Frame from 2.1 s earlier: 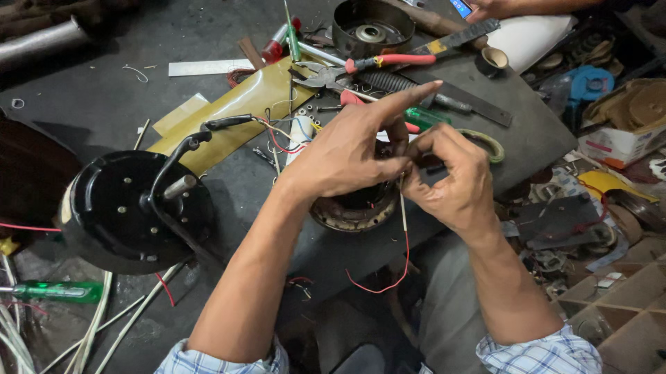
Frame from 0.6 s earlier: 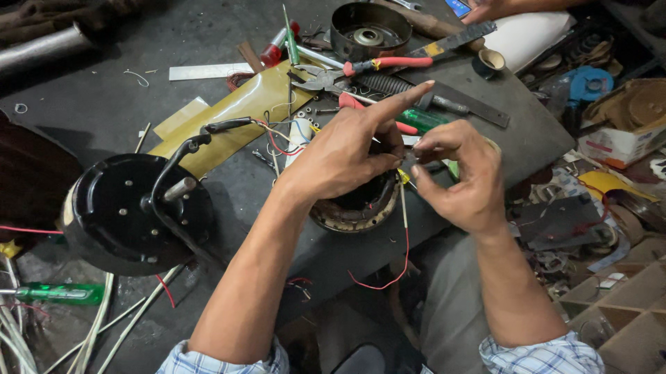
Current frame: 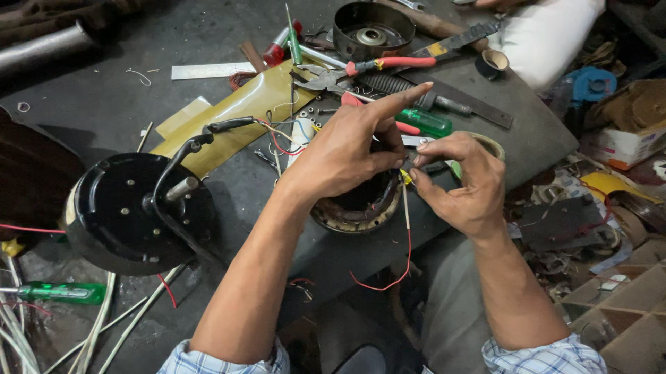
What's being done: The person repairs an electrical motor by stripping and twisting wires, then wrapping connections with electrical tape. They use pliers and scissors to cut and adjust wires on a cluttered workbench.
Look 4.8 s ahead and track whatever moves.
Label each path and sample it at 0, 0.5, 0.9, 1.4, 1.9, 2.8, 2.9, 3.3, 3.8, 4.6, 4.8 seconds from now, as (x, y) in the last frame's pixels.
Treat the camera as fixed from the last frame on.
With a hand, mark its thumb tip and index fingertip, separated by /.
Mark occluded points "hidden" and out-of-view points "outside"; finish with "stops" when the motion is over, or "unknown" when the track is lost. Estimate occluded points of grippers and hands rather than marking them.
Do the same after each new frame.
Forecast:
right hand: (413, 169)/(426, 146) (431, 153)/(433, 140) (407, 156)/(412, 147) (423, 144)/(426, 136) (407, 168)/(422, 160) (409, 158)/(417, 151) (411, 158)/(416, 152) (431, 153)/(431, 144) (413, 158)/(421, 152) (413, 153)/(408, 148) (433, 156)/(430, 143)

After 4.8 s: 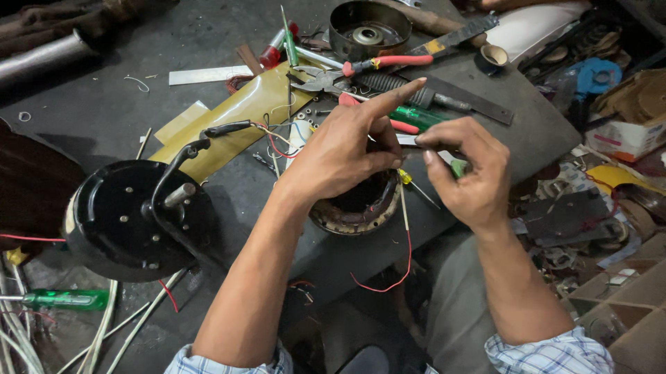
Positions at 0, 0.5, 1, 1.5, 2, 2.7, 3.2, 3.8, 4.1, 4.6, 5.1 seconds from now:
left hand: (395, 167)/(423, 73) (394, 171)/(423, 78) (393, 169)/(427, 77) (403, 161)/(430, 70) (385, 169)/(425, 83) (404, 166)/(430, 80) (393, 172)/(426, 93) (400, 170)/(425, 93) (396, 167)/(423, 95) (395, 170)/(422, 98) (387, 170)/(427, 100)
right hand: (431, 154)/(428, 141) (402, 168)/(419, 157) (407, 165)/(415, 156) (401, 167)/(410, 158) (400, 170)/(412, 161) (402, 175)/(412, 165) (408, 179)/(420, 171) (399, 177)/(411, 155) (409, 177)/(422, 153) (400, 172)/(411, 143) (458, 145)/(467, 122)

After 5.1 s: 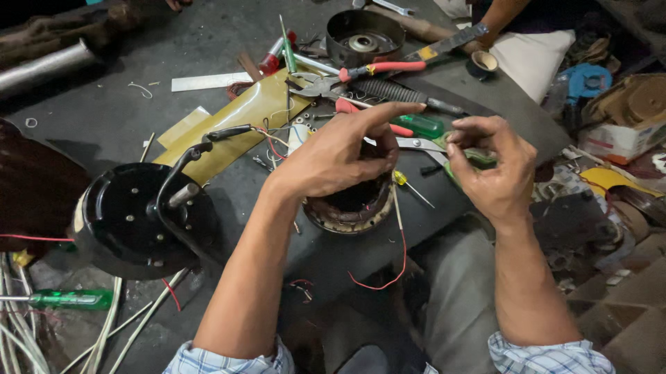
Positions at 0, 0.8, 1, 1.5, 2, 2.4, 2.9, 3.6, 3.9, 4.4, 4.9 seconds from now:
left hand: (385, 171)/(422, 103) (381, 183)/(424, 110) (389, 179)/(427, 102) (384, 178)/(423, 96) (391, 176)/(423, 90) (384, 170)/(422, 91) (386, 173)/(422, 90) stops
right hand: (453, 146)/(461, 123) (397, 175)/(409, 167) (400, 174)/(416, 168) (402, 178)/(413, 172) (397, 170)/(407, 159) (405, 170)/(404, 165) (432, 150)/(425, 142) (416, 179)/(419, 159) (413, 177)/(414, 164) (401, 164)/(397, 161) (427, 146)/(420, 144)

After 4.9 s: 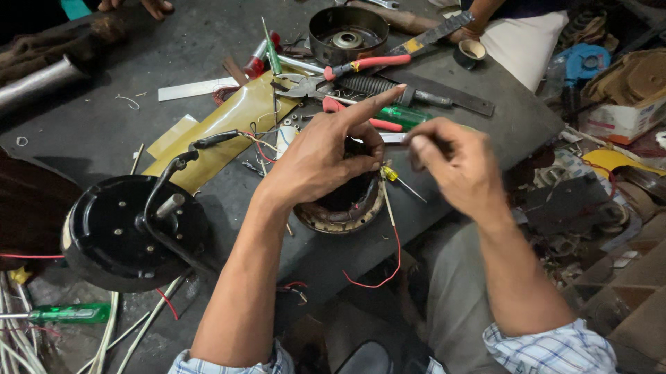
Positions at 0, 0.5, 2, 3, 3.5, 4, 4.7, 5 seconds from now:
green-handled scissors: (400, 138) (426, 147) (430, 204) (428, 201) (431, 199) (436, 201) (429, 199) (428, 199)
left hand: (376, 170)/(401, 81) (375, 171)/(400, 81) (376, 167)/(368, 50) (378, 167)/(365, 47) (376, 165)/(355, 43) (377, 162)/(349, 39) stops
right hand: (415, 141)/(409, 139) (454, 168)/(439, 131) (453, 256)/(431, 200) (450, 254)/(427, 197) (448, 249)/(430, 194) (451, 245)/(426, 194) (449, 255)/(427, 193) (447, 253)/(426, 194)

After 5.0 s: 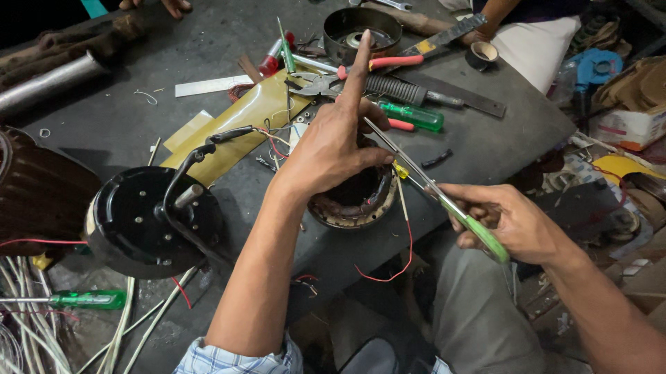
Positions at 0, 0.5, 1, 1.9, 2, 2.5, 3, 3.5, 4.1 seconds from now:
green-handled scissors: (438, 194) (460, 160) (418, 135) stops
left hand: (388, 160)/(362, 32) (385, 161)/(372, 39) (383, 164)/(403, 67) stops
right hand: (456, 249)/(435, 191) (460, 200)/(468, 147) (424, 156)/(431, 132) (411, 167)/(418, 156) (402, 169)/(415, 155) (399, 171)/(415, 161) (399, 176)/(408, 168) (397, 156)/(403, 150) (417, 153)/(417, 138)

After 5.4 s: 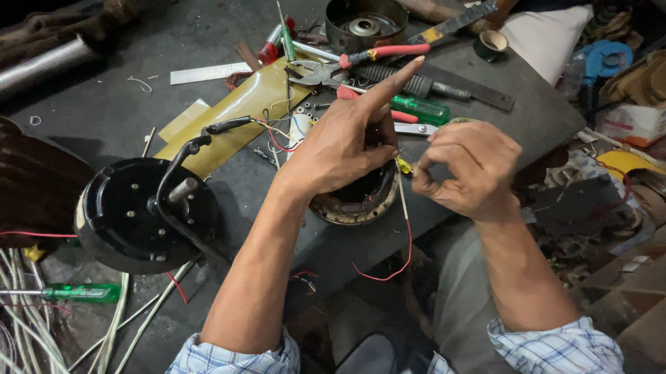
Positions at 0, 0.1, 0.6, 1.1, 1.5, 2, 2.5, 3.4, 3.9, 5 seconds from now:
left hand: (386, 156)/(416, 55) (388, 156)/(417, 51) (388, 156)/(416, 52) (352, 105)/(344, 19) (246, 36)/outside (249, 227)/(231, 179) (273, 221)/(277, 170) (338, 290)/(362, 249) (331, 286)/(359, 248) (403, 292)/(426, 289)
right hand: (413, 156)/(434, 157) (412, 153)/(433, 155) (410, 150)/(423, 152) (447, 153)/(457, 149) (460, 173)/(463, 164) (457, 230)/(457, 225) (410, 260)/(409, 255) (393, 175)/(375, 139) (386, 175)/(382, 164) (475, 214)/(467, 209)

